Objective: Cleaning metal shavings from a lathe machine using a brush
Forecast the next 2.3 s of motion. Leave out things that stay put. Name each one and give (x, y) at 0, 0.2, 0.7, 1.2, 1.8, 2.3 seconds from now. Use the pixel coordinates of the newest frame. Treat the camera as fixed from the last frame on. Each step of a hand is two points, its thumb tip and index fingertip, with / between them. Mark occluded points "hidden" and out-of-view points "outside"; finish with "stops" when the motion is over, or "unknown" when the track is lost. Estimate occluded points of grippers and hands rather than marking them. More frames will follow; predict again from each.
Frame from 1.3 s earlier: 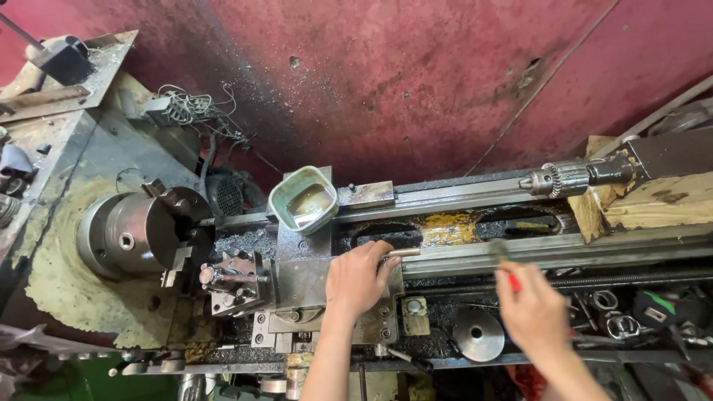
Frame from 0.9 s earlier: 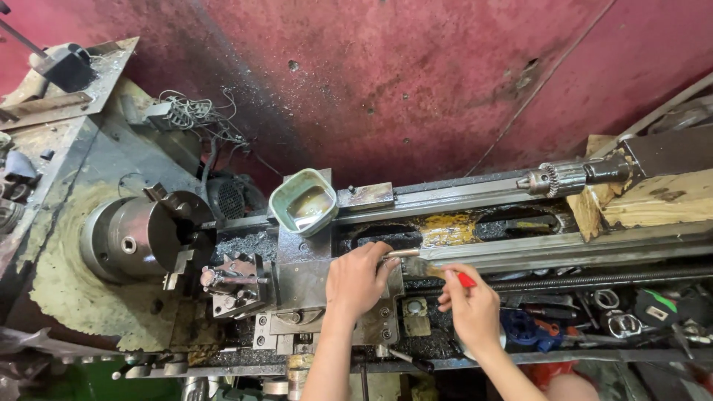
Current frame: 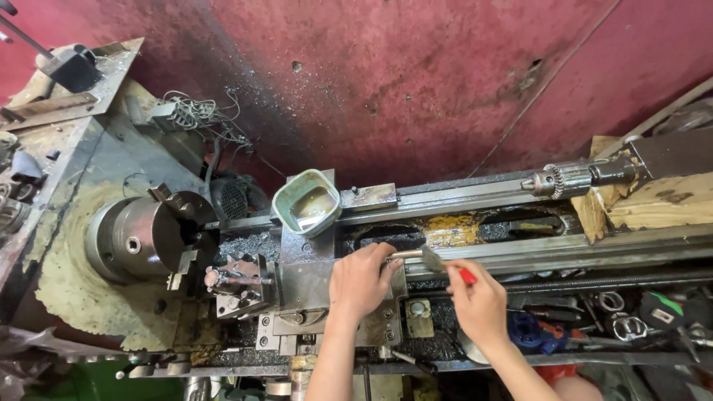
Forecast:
red-handled brush: (449, 268) (428, 249) (479, 250) (474, 255) (464, 257) (443, 258)
right hand: (454, 273)/(450, 266) (438, 252)/(430, 249) (481, 250)/(474, 246) (481, 260)/(473, 256) (472, 257)/(463, 253) (451, 259)/(441, 260)

